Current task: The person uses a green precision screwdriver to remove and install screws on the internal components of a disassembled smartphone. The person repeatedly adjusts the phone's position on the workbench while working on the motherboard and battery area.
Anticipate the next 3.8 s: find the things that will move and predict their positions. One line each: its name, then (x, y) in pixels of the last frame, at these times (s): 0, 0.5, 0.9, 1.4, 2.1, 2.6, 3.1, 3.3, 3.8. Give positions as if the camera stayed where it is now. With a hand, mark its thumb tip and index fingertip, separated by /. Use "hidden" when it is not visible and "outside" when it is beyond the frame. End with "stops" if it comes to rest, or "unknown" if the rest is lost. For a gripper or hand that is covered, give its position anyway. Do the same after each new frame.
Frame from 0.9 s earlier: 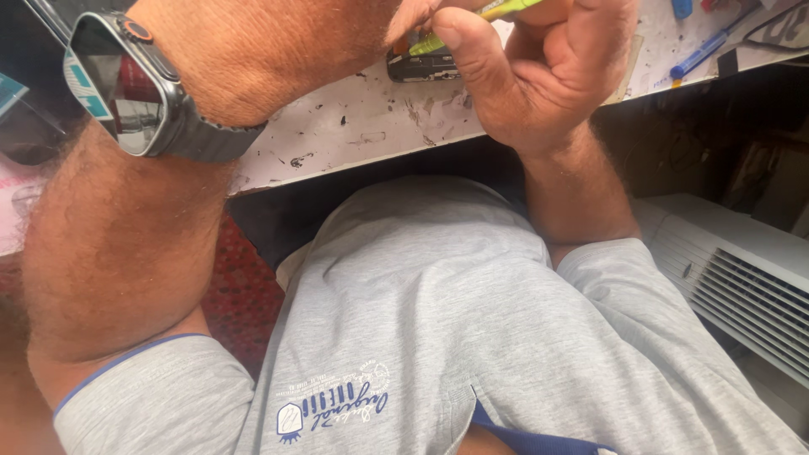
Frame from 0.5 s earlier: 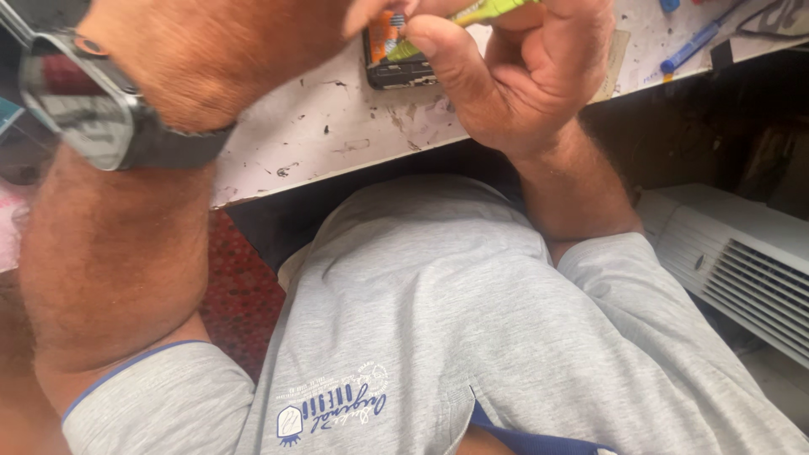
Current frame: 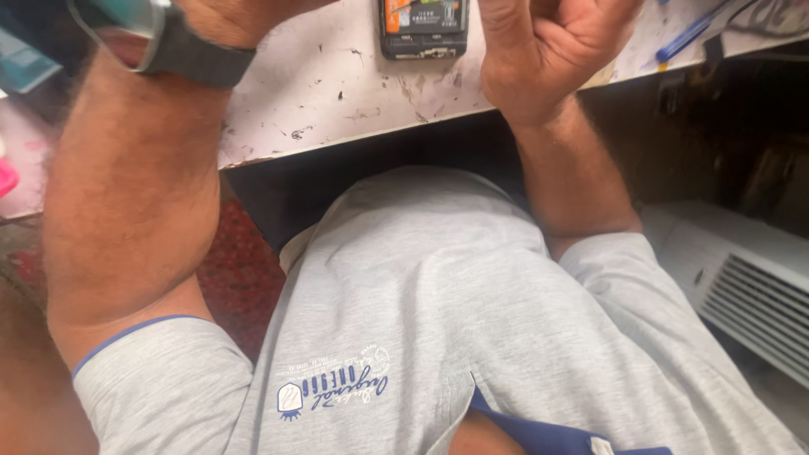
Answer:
green precision screwdriver: (503, 9) (529, 3) (542, 44) (553, 90) (545, 94) (569, 86) (554, 41) outside outside
disassembled smartphone with orange-labeled battery: (423, 18) (423, 18) (423, 18) (423, 18) (423, 18) (423, 18) (423, 18) (423, 18) outside
right hand: outside (520, 11)/outside (528, 55)/outside (540, 109)/(623, 48) (534, 118)/(612, 49) (570, 101)/(634, 40) (546, 31)/outside outside outside

